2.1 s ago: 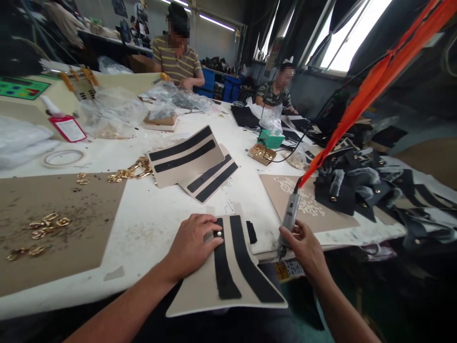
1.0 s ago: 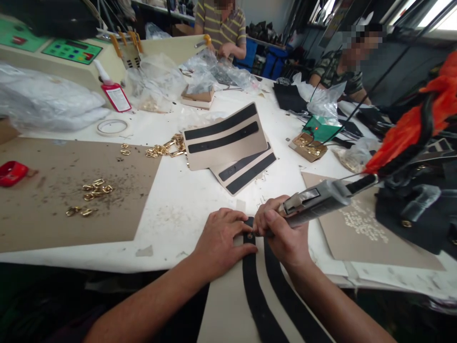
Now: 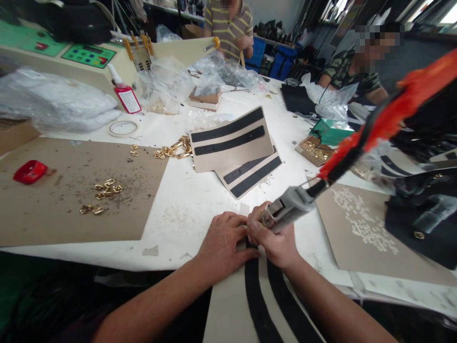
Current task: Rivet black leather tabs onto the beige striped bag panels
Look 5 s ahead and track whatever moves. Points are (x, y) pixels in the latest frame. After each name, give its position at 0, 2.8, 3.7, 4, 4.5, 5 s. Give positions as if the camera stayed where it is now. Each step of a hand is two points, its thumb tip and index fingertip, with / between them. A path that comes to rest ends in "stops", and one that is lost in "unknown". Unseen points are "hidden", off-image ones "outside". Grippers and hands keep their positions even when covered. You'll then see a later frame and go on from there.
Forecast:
grey electric screwdriver: (283, 212) (362, 275) stops
beige and black striped bag panel: (258, 293) (137, 292) (197, 257) (192, 263) stops
left hand: (260, 254)/(254, 241) (96, 306)/(136, 271) (186, 255)/(193, 237) (182, 256)/(187, 245) (181, 255)/(187, 245) (181, 254)/(190, 241)
right hand: (249, 221)/(256, 227) (231, 212)/(230, 216) (262, 248)/(258, 243) (258, 249)/(253, 246) (257, 249)/(256, 251) (257, 255)/(253, 253)

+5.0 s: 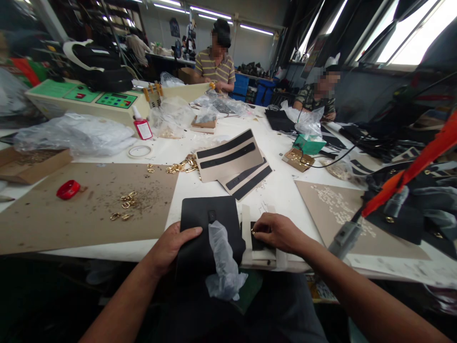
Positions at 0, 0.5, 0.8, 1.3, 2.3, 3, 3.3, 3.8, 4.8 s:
beige and black striped bag panel: (211, 238) (212, 237) (216, 243) (230, 289) (277, 314) (266, 267) (262, 261) (261, 261) (266, 258)
small gold ring fitting: (253, 231) (254, 232) (256, 235) (260, 235) (269, 235) hidden hidden hidden hidden
left hand: (204, 229)/(207, 226) (205, 229)/(208, 223) (208, 239)/(212, 231) (236, 294)/(233, 268) (272, 284)/(263, 273) (256, 226)/(254, 227) (254, 223)/(253, 223) (249, 225)/(243, 206) unknown
right hand: (258, 235)/(255, 235) (257, 232)/(255, 232) (259, 235)/(258, 239) (281, 304)/(268, 258) (283, 284)/(272, 278) (264, 226)/(266, 231) (263, 224)/(265, 229) (264, 226)/(268, 231) (375, 228)/(371, 223)

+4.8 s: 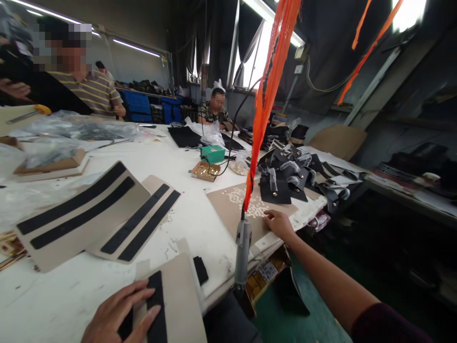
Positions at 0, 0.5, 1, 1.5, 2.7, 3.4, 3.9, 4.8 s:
grey electric screwdriver: (243, 252) (243, 252) (243, 252) (243, 252) (243, 261) (190, 243) (173, 251) (162, 251)
right hand: (266, 218)/(264, 214) (262, 222)/(266, 227) (260, 242)/(261, 247) (142, 316)/(144, 323) (235, 282)/(249, 258) (125, 281)/(146, 270) (104, 297)/(117, 297) (89, 307)/(117, 299)

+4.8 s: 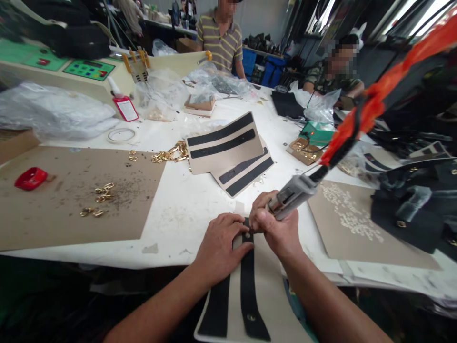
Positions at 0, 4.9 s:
grey electric screwdriver: (286, 201) (347, 271)
beige and black striped bag panel: (224, 144) (194, 248)
left hand: (251, 244)/(250, 232) (174, 235)/(178, 233)
right hand: (256, 211)/(260, 216) (254, 234)/(248, 230)

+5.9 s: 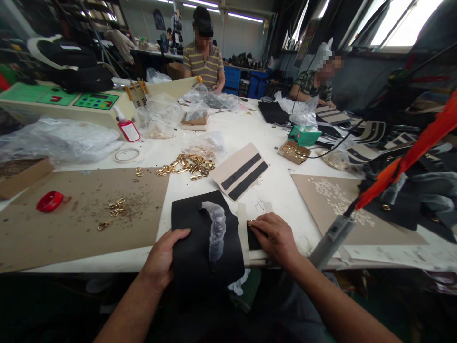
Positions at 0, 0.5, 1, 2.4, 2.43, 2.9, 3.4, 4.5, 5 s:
beige and black striped bag panel: hidden hidden (206, 244) (206, 242) (206, 242) (207, 241) (208, 244) outside (282, 306)
small gold ring fitting: (251, 222) (250, 225) (249, 230) (248, 227) (249, 227) (249, 231) (252, 230) hidden (262, 231)
right hand: (254, 227)/(249, 226) (253, 228)/(252, 220) (257, 230)/(249, 225) (252, 232)/(248, 230) (252, 232)/(249, 230) (252, 232)/(249, 231) (257, 235)/(251, 232) (318, 274)/(293, 266) (278, 265)/(271, 261)

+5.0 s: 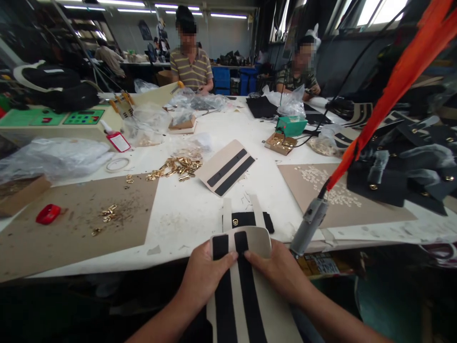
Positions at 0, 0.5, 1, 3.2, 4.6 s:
beige and black striped bag panel: (248, 288) (238, 257) (235, 250) (244, 244) (232, 268)
left hand: (237, 251)/(235, 245) (227, 217)/(228, 214) (225, 214)/(226, 210) (234, 225)/(233, 217) (230, 236)/(226, 222)
right hand: (246, 251)/(243, 249) (239, 218)/(240, 221) (236, 216)/(238, 217) unknown

